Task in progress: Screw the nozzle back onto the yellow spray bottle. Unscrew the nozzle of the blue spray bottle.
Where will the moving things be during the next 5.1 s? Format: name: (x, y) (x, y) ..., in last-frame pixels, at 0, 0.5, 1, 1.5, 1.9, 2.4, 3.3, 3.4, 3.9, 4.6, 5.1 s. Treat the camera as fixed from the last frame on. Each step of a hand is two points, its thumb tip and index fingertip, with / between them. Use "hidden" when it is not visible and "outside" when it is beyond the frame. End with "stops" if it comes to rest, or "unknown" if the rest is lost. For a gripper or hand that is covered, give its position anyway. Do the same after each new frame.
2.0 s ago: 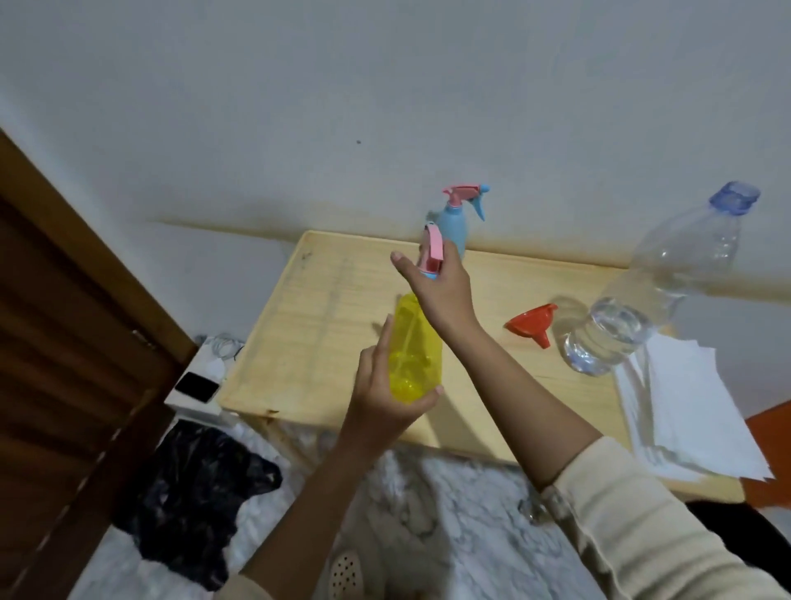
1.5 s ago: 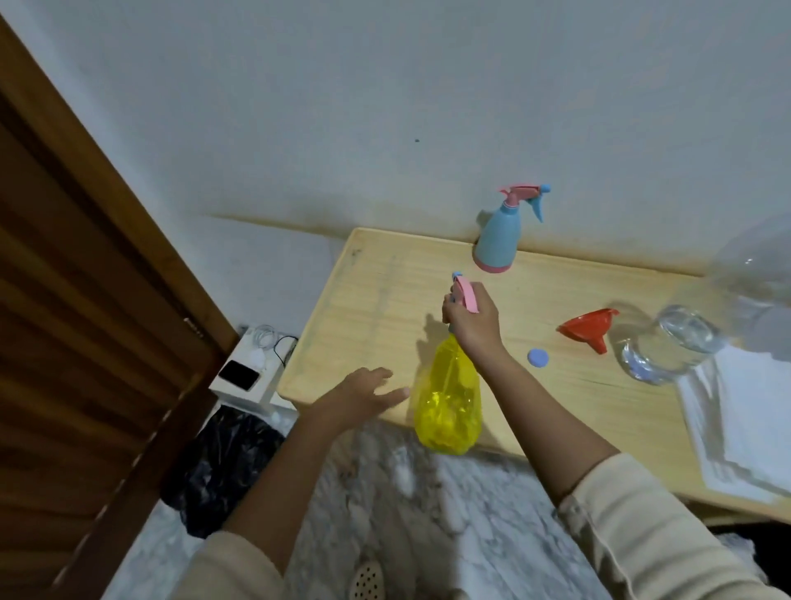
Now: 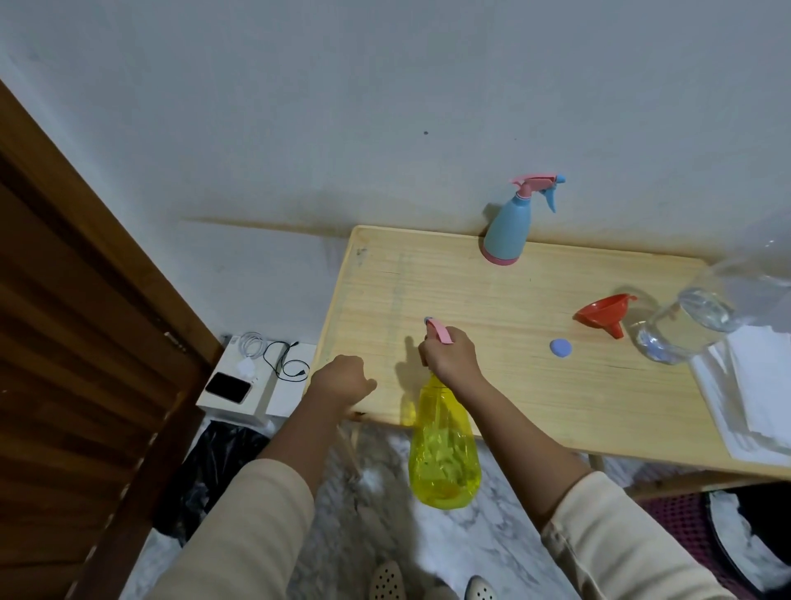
yellow spray bottle: (442, 439) (452, 382) (482, 265) (461, 225) (458, 211) (458, 214) stops
blue spray bottle: (507, 231) (507, 231) (507, 231) (507, 231) (507, 231) (509, 218) (504, 259) (515, 270) (542, 295) (539, 284) (530, 288)
pink and blue spray nozzle: (539, 186) (539, 186) (539, 186) (539, 186) (539, 186) (539, 186) (559, 198) (569, 200) (596, 219) (585, 197) (604, 210)
left hand: (372, 376)/(355, 377) (402, 342)/(395, 338) (506, 282)/(475, 240) (483, 236)/(458, 215) (478, 216)/(459, 199) (471, 216)/(459, 199) (520, 265)/(492, 227) (533, 296)/(509, 235) (572, 322)/(552, 245) (571, 312)/(546, 236) (560, 316)/(539, 238)
right hand: (429, 339)/(416, 336) (445, 305)/(444, 300) (472, 201)/(499, 190) (461, 187)/(488, 179) (463, 173)/(489, 170) (502, 200)/(513, 190) (525, 212)/(528, 214) (539, 217)/(537, 217) (593, 235)/(564, 235) (584, 228)/(577, 225) (576, 230)/(556, 234)

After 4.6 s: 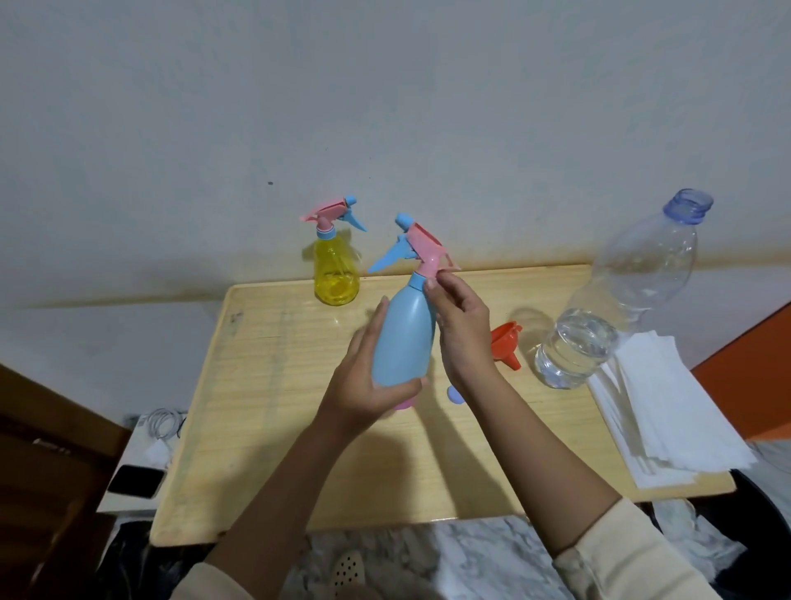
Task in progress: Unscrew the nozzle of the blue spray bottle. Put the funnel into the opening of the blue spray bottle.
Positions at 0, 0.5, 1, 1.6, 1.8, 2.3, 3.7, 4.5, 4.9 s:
blue spray bottle: (404, 340) (394, 347) (364, 369) (351, 378) (358, 379) (365, 377) (369, 388) (370, 379) (370, 379)
pink and blue spray nozzle: (421, 246) (434, 263) (473, 213) (414, 364) (416, 368) (411, 361) (428, 373) stops
red funnel: (504, 343) (504, 343) (504, 343) (504, 343) (504, 343) (504, 343) (365, 331) stops
left hand: (427, 378)/(386, 297) (414, 388)/(374, 302) (378, 404)/(341, 328) (376, 412)/(331, 351) (381, 409)/(337, 349) (380, 387)/(346, 344) (382, 385)/(362, 358) (566, 378)/(539, 345) (665, 299)/(608, 229)
right hand: (425, 281)/(425, 274) (411, 288)/(396, 292) (437, 230)/(431, 232) (408, 383)/(415, 394) (410, 385)/(423, 381) (419, 371)/(435, 357) (344, 368)/(386, 305) (569, 377)/(613, 348) (568, 341)/(614, 296)

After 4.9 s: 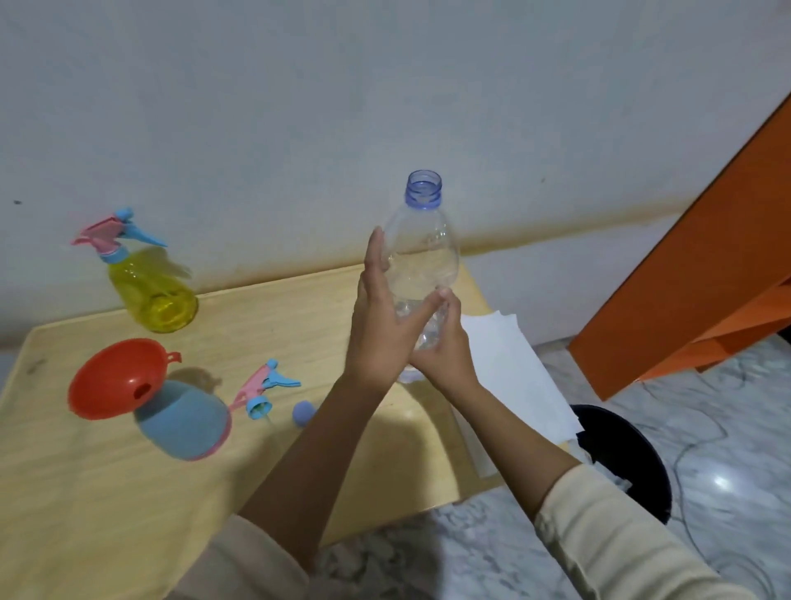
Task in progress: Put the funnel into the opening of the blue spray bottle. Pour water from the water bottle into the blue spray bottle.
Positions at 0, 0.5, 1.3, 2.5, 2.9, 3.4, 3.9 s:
clear plastic water bottle: (419, 275) (308, 298) (318, 402) (335, 383) (333, 382) (333, 382) (303, 387)
left hand: (449, 293)/(380, 223) (293, 283)/(190, 241) (222, 398)/(185, 391) (220, 406)/(194, 404) (218, 405)/(192, 403) (218, 401)/(193, 399) (227, 370)/(173, 351)
right hand: (389, 343)/(436, 287) (339, 370)/(352, 272) (340, 456)/(305, 349) (355, 437)/(293, 337) (354, 436)/(292, 338) (352, 435)/(294, 335) (344, 449)/(325, 338)

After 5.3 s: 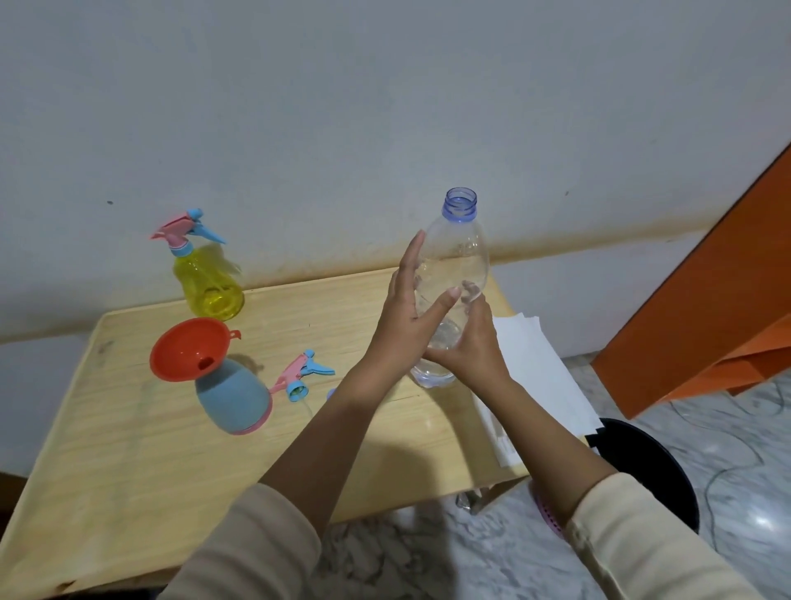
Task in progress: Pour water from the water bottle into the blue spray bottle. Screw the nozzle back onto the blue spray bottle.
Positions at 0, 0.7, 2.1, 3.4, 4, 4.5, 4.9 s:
blue spray bottle: (234, 397) (233, 399) (238, 393) (245, 403) (255, 401) (260, 403) (280, 374)
pink and blue spray nozzle: (299, 372) (299, 372) (299, 372) (283, 319) (203, 297) (228, 347) (280, 291)
red funnel: (192, 350) (192, 350) (362, 359) (379, 360) stops
left hand: (461, 285)/(427, 225) (246, 419)/(213, 404) (227, 397)/(217, 364) (229, 409)/(224, 376) (247, 409)/(223, 375) (261, 432)/(237, 381) (273, 407)/(244, 339)
right hand: (414, 348)/(463, 284) (276, 392)/(318, 356) (337, 374)/(385, 332) (266, 340)/(271, 330) (173, 335)/(185, 316) (215, 379)/(212, 365) (252, 325)/(266, 309)

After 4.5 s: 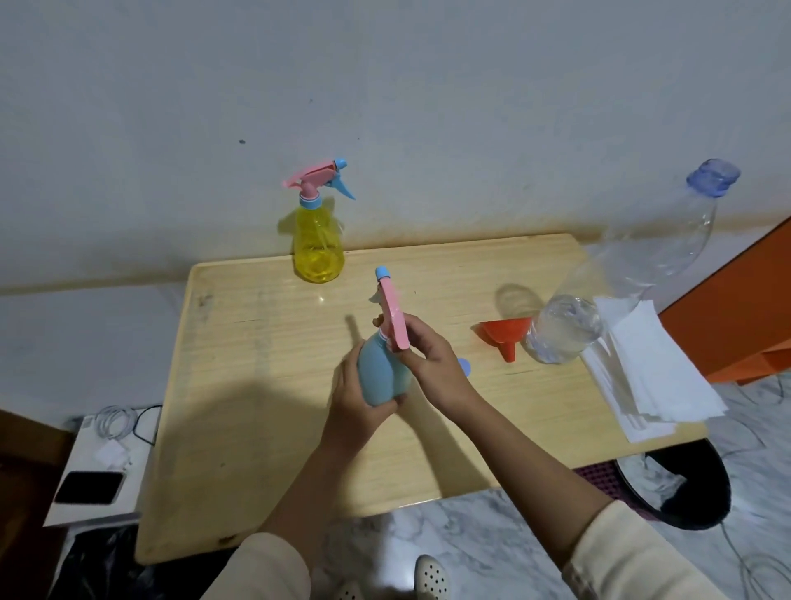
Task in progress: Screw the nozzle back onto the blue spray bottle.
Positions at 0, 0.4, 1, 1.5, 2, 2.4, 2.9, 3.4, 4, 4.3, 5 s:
blue spray bottle: (382, 369) (431, 340) (430, 298) (415, 299) (417, 314) (419, 336) (428, 421) (391, 513) (370, 564) (347, 579) (321, 593)
pink and blue spray nozzle: (391, 309) (465, 253) (493, 197) (460, 181) (465, 205) (452, 224) (454, 317) (398, 406) (341, 463) (319, 464) (277, 484)
left hand: (407, 398)/(367, 345) (450, 373)/(414, 303) (454, 344)/(415, 258) (438, 347)/(395, 257) (448, 372)/(392, 265) (451, 406)/(399, 287) (482, 487)/(401, 383) (394, 546)/(369, 498) (276, 540)/(254, 547) (264, 535)/(240, 554) (232, 540)/(205, 542)
right hand: (388, 341)/(379, 327) (442, 288)/(449, 272) (452, 224)/(449, 217) (444, 222)/(429, 220) (441, 233)/(429, 239) (436, 252)/(419, 257) (411, 328)/(440, 306) (370, 404)/(381, 414) (332, 463)/(346, 482) (308, 488)/(284, 456) (279, 485)/(276, 494)

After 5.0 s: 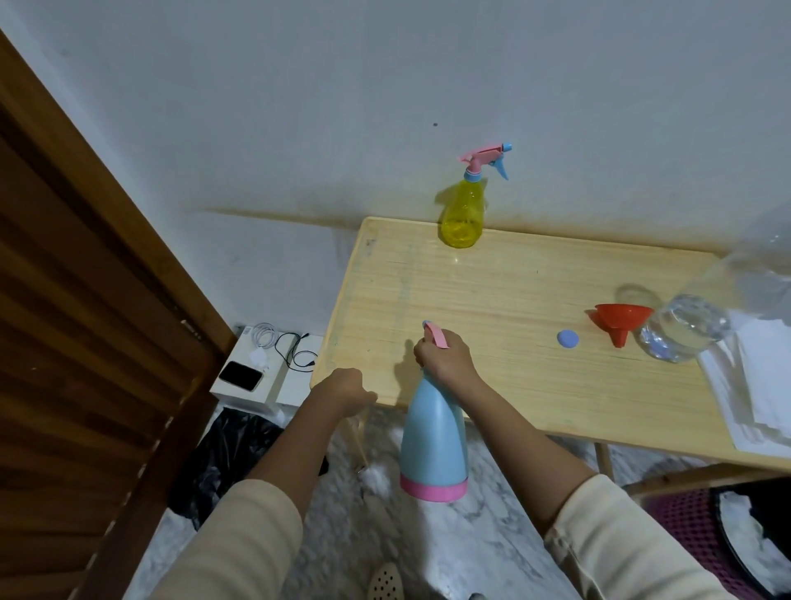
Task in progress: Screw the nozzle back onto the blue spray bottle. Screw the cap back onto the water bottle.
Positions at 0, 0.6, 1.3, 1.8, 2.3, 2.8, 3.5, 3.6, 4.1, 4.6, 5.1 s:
blue spray bottle: (434, 439) (473, 356) (538, 236) (525, 219) stops
pink and blue spray nozzle: (436, 335) (502, 269) (565, 177) (555, 166) stops
clear plastic water bottle: (732, 287) (732, 287) (732, 287) (732, 287) (732, 287) (732, 287) (776, 267) (776, 267) (762, 274) stops
small blue bottle cap: (567, 338) (567, 338) (567, 338) (567, 338) (567, 338) (567, 338) (562, 337) (563, 341) outside outside outside
left hand: (374, 393)/(353, 392) (444, 335)/(443, 332) (558, 245)/(539, 223) (537, 224)/(514, 207) (533, 216)/(515, 197) (686, 213)/(689, 194) outside/(790, 203) outside/(788, 202) (788, 256)/outside outside outside
right hand: (425, 351)/(429, 347) (482, 278)/(486, 278) (545, 199)/(559, 183) (535, 180)/(559, 173) (542, 186)/(564, 175) (594, 303)/(594, 298) (558, 337)/(566, 332) (564, 343)/(567, 337) outside outside outside

